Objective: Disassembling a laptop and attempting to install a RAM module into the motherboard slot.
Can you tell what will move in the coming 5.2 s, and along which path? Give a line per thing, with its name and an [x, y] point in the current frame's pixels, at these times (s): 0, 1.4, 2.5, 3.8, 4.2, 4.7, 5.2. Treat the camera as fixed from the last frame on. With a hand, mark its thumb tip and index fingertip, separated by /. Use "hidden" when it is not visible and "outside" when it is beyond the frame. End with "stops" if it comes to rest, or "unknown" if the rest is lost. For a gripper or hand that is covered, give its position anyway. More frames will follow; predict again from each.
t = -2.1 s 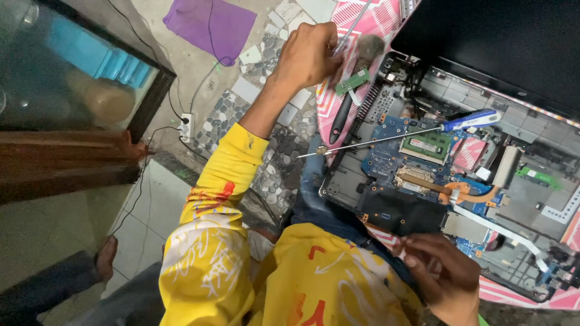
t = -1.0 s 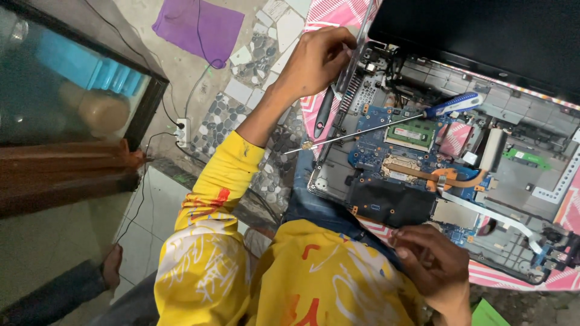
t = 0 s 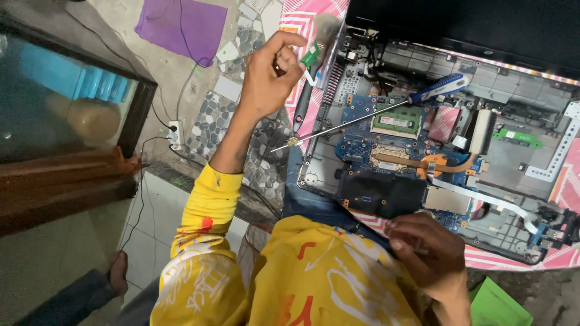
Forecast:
small green circuit board with white ribbon cable: [310, 57] [467, 220] [434, 196] [428, 210] stops
long screwdriver with blue and white handle: [402, 102] [402, 102] [402, 102] [399, 102] [323, 84] [311, 62] [321, 47]
left hand: [299, 69]/[305, 47] [398, 199]/[397, 195] [445, 205]/[429, 200] [360, 117]/[364, 115] [299, 120]/[301, 111] [305, 100]/[301, 91] [306, 81]/[305, 70]
right hand: [393, 243]/[392, 231] [471, 222]/[471, 225] [429, 208]/[424, 199] [428, 212]/[433, 211] [429, 211]/[441, 207] stops

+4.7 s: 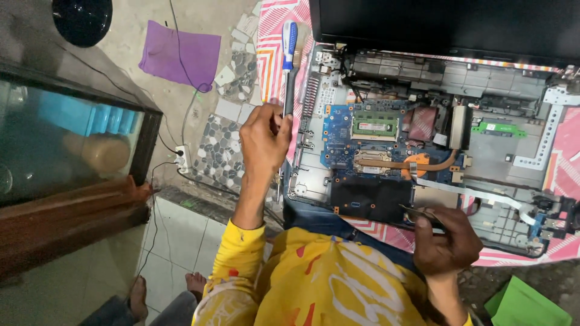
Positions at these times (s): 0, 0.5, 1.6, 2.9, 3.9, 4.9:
blue laptop motherboard with copper heat pipe: [388, 163] [388, 163] [388, 163] [380, 162] [403, 154] [428, 61]
small green circuit board with white ribbon cable: [419, 214] [417, 214] [416, 215] [440, 220] [538, 224] [461, 192]
long screwdriver with blue and white handle: [285, 83] [292, 68] [298, 73] [295, 69] stops
left hand: [287, 119]/[282, 111] [285, 101]/[283, 90] [301, 111]/[302, 100] [360, 221]/[379, 176] [358, 182]/[376, 167] [387, 42]/[390, 25]
right hand: [422, 217]/[433, 211] [419, 218]/[428, 212] [417, 217]/[426, 215] [444, 228]/[449, 210] [540, 233]/[548, 220] [455, 195]/[462, 189]

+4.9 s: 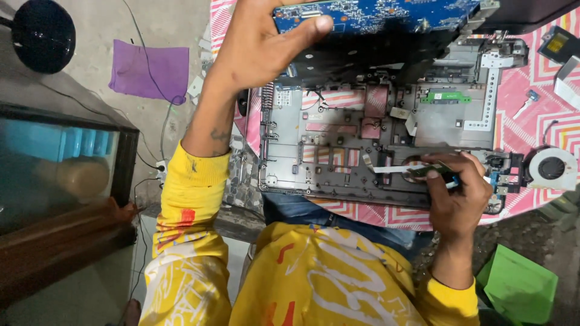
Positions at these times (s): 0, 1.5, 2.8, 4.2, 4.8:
blue laptop motherboard with copper heat pipe: [376, 41] [355, 106] [356, 106] [364, 163] [352, 146]
small green circuit board with white ribbon cable: [433, 168] [453, 163] [455, 162] [494, 162] [480, 157]
left hand: [324, 24]/[325, 7] [317, 65]/[323, 60] [293, 35]/[320, 52] [316, 196]/[320, 194] [329, 188]/[332, 184]
right hand: [429, 172]/[434, 165] [463, 168]/[469, 159] [467, 169]/[474, 158] [502, 167]/[506, 166] [487, 159]/[504, 162]

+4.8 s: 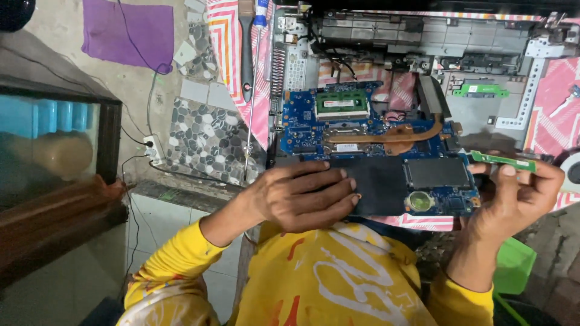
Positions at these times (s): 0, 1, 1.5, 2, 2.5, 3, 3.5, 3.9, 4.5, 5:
blue laptop motherboard with copper heat pipe: [372, 149] [350, 149] [357, 145] stops
small green circuit board with white ribbon cable: [503, 161] [497, 163] [426, 195] [410, 178] [410, 178] [407, 175] [401, 157] [399, 156] [415, 174] [481, 155]
left hand: [348, 199]/[353, 196] [326, 207]/[334, 194] [392, 207]/[395, 182] [386, 176]/[399, 170] [379, 170]/[401, 159] [383, 176]/[396, 163] [382, 169]/[381, 161] [381, 169]/[377, 159] [399, 182]/[400, 172] [371, 181]/[373, 173]
right hand: [511, 164]/[528, 168] [500, 170]/[520, 168] [427, 198]/[446, 195] [421, 182]/[435, 161] [413, 183]/[430, 158] [422, 185]/[432, 158] [401, 189]/[416, 160] [391, 180]/[404, 161] [419, 185]/[419, 181] [490, 157]/[507, 140]

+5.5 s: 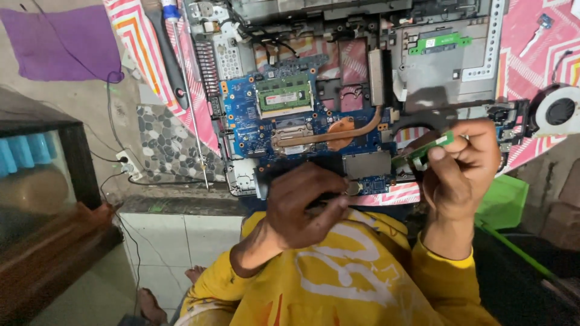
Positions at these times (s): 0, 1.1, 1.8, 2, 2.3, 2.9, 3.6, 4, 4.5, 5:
small green circuit board with white ribbon cable: [424, 149] [382, 179] [249, 188] [252, 188] [262, 189] [261, 190] [262, 190] [262, 189] [263, 193] [255, 229]
left hand: [346, 200]/[343, 188] [357, 202]/[355, 187] [243, 194]/[234, 181] [246, 192]/[241, 179] [255, 193]/[249, 184] [252, 194]/[248, 182] [254, 194]/[249, 182] [255, 194]/[245, 170] [256, 197]/[245, 176] [251, 231]/[249, 212]
right hand: [437, 153]/[454, 138] [386, 200]/[400, 190] [398, 184]/[402, 175] [395, 181]/[398, 173] [390, 182]/[394, 173] [390, 184]/[393, 173] [389, 181]/[394, 172] [389, 179]/[392, 171] [309, 218]/[309, 197] [302, 243]/[297, 217]

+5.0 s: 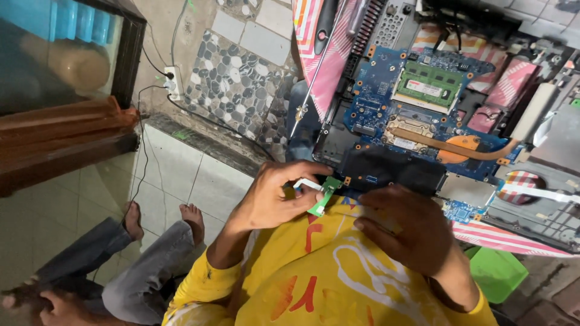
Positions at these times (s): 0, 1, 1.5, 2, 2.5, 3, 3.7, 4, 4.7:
blue laptop motherboard with copper heat pipe: [420, 138] [420, 138] [420, 137] [481, 141] [443, 129] [426, 128] [428, 123] [427, 122] [446, 125]
small green circuit board with white ribbon cable: [324, 196] [471, 192] [490, 191] [495, 189] [468, 187] [539, 200] hidden hidden hidden
small green connector board with black socket: [578, 104] [578, 104] [578, 104] [578, 104] [578, 104] [578, 104] [571, 105] outside [351, 169]
left hand: [318, 196]/[326, 177] [360, 180]/[351, 174] [358, 186]/[340, 164] [441, 242]/[428, 191] [374, 194]/[367, 163] [340, 172]/[341, 150] [347, 173]/[346, 140] [345, 175]/[345, 138] [350, 172]/[356, 159]
right hand: [361, 227]/[367, 201] [481, 197]/[499, 182] [508, 190]/[525, 180] [512, 187]/[527, 170] [481, 186]/[496, 169] [552, 199]/[571, 185] [559, 126]/[575, 103] [567, 127]/outside [388, 209]/[400, 189]

